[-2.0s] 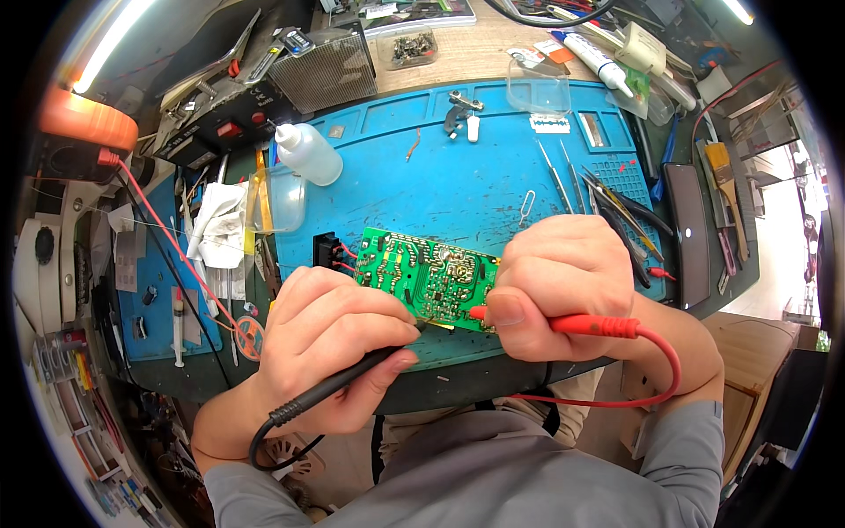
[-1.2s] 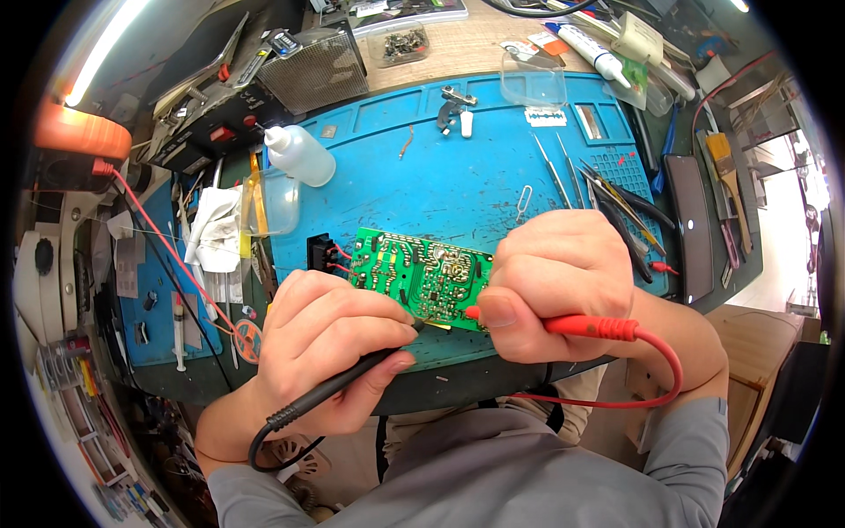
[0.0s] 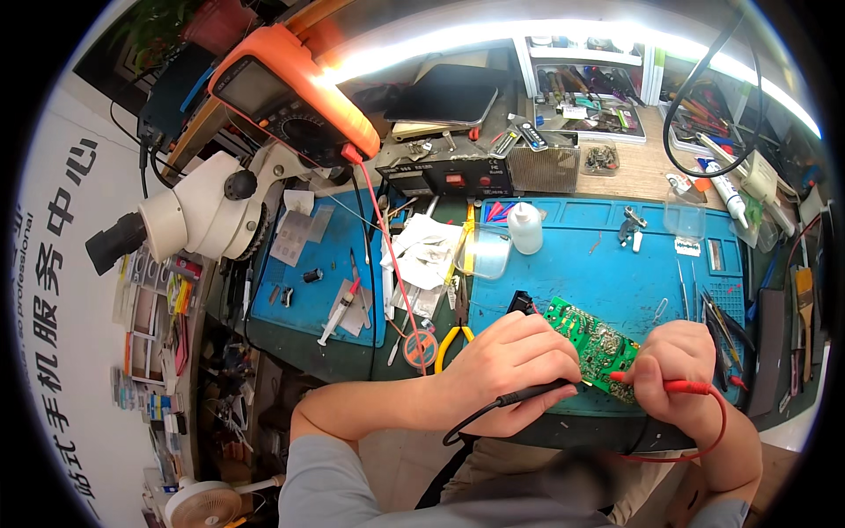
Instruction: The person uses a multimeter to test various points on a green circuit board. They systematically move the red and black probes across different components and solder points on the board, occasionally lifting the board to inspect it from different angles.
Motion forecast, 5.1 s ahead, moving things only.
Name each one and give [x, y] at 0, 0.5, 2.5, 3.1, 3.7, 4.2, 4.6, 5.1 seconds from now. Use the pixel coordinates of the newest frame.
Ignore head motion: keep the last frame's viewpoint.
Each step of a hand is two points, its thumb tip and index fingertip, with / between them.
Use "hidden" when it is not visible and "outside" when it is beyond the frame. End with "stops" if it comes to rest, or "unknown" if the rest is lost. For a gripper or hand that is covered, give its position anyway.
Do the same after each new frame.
black multimeter probe: [539, 389] [516, 394] [524, 399] [518, 396] [509, 403] [514, 402] stops
right hand: [632, 363]/[644, 378] [619, 357]/[651, 377] [624, 361]/[648, 379] [623, 357]/[653, 376] [610, 357]/[646, 378] [611, 356]/[647, 378] [610, 356]/[646, 378] [619, 359]/[646, 376]

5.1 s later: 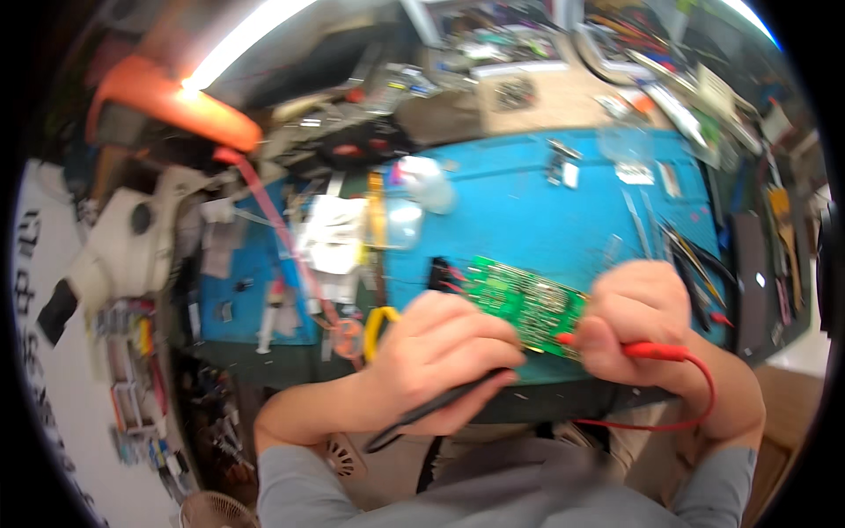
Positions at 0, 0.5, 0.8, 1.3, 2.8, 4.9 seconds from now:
black multimeter probe: [457, 391] [474, 388] [458, 393] [451, 394] [486, 401] [487, 392]
right hand: [569, 320]/[608, 335] [579, 324]/[609, 338] [563, 321]/[608, 338] [561, 322]/[607, 339] [583, 334]/[605, 344] [578, 330]/[600, 342]

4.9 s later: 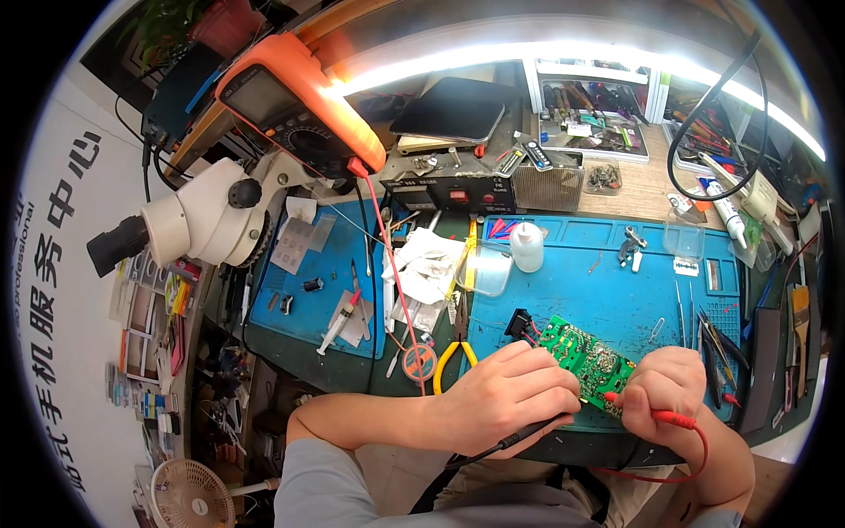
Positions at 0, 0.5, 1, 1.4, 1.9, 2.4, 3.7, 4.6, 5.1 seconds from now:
black multimeter probe: [536, 426] [535, 427] [535, 426] [535, 426] [525, 426] [504, 411] stops

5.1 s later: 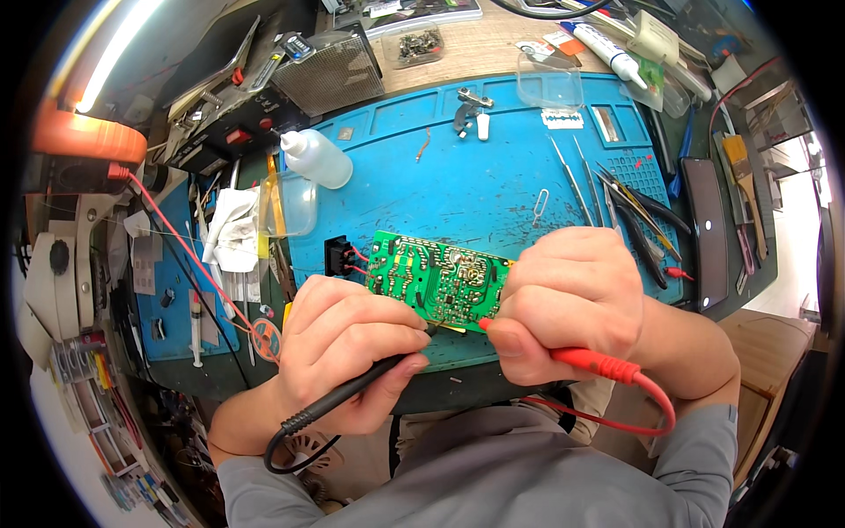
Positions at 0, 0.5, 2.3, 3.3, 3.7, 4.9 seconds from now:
red multimeter probe: [558, 354] [564, 346] [559, 346] [563, 346] [568, 332] [559, 334]
black multimeter probe: [357, 384] [367, 380] [326, 356] [361, 345] [385, 334] [367, 344]
left hand: [419, 350]/[418, 337] [422, 346]/[425, 333] [382, 322]/[381, 319] [416, 316]/[409, 291] [421, 311]/[418, 292] [409, 313]/[413, 294]
right hand: [489, 314]/[522, 325] [484, 314]/[539, 323] [478, 312]/[543, 321] [481, 311]/[546, 320] [498, 307]/[549, 318] [487, 305]/[538, 314]

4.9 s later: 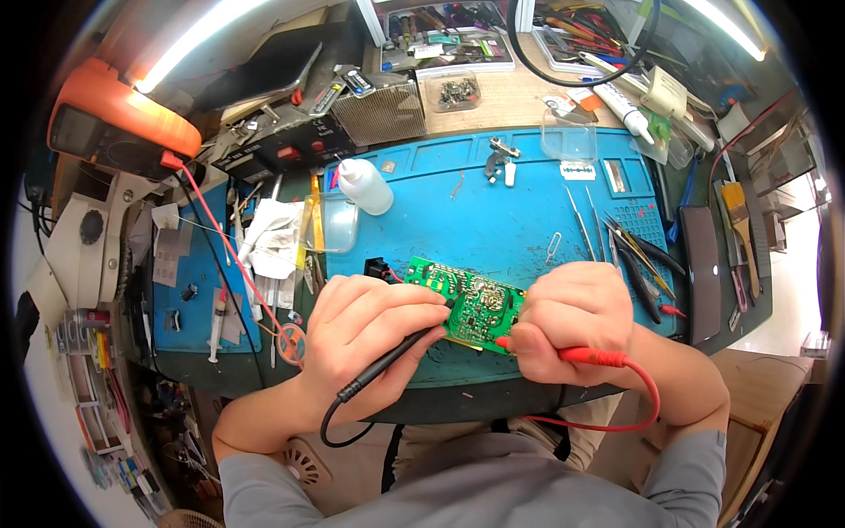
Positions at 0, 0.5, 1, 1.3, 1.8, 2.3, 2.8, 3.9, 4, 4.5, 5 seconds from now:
red multimeter probe: [562, 354] [566, 354] [606, 337] [612, 322] [604, 317] [584, 330] [610, 321] [631, 310] stops
black multimeter probe: [393, 354] [362, 369] [361, 382] [365, 386] [368, 387] [375, 400] [370, 404] [371, 394] [370, 396] [370, 392] [375, 420]
left hand: [432, 331]/[440, 312] [420, 343]/[414, 330] [421, 352]/[413, 343] [424, 358]/[414, 350] [427, 362]/[416, 350] [429, 371]/[418, 360] [427, 375]/[416, 364] [425, 375]/[415, 361] [425, 374]/[415, 360] [423, 373]/[413, 359] [430, 399]/[424, 384]
right hand: [503, 327]/[545, 337] [499, 326]/[550, 338] [548, 299]/[559, 320] [540, 276]/[586, 305] [555, 273]/[559, 305] [515, 295]/[554, 313] [532, 273]/[574, 297] [578, 264]/[589, 289] stops

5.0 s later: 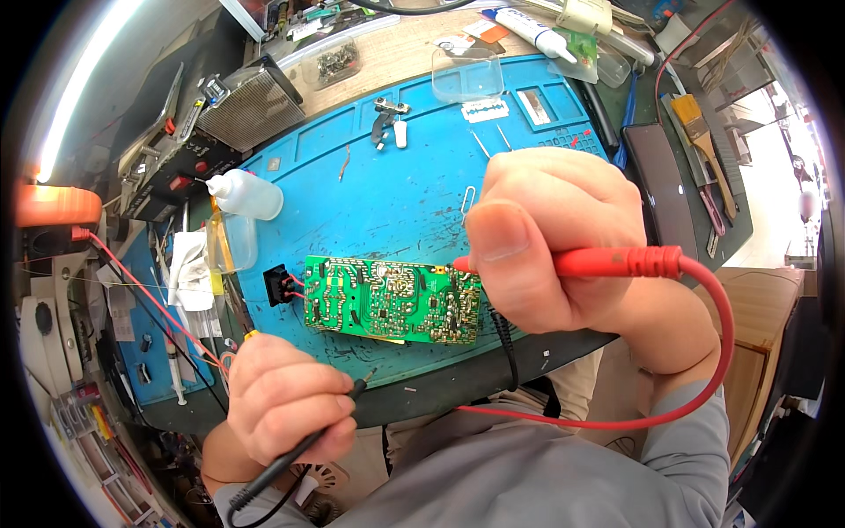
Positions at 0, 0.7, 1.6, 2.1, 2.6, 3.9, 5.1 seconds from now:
red multimeter probe: [564, 268] [561, 264] [556, 259] [554, 256] [568, 250] [567, 237] [564, 235]
black multimeter probe: [304, 445] [354, 468] [357, 458] [358, 457] [365, 468] [365, 486] [367, 489]
left hand: [359, 410]/[344, 398] [388, 451]/[376, 443] [388, 450]/[377, 446] [387, 450]/[377, 446] [397, 454]/[385, 444] [396, 459]/[383, 455] [400, 462]/[383, 458]

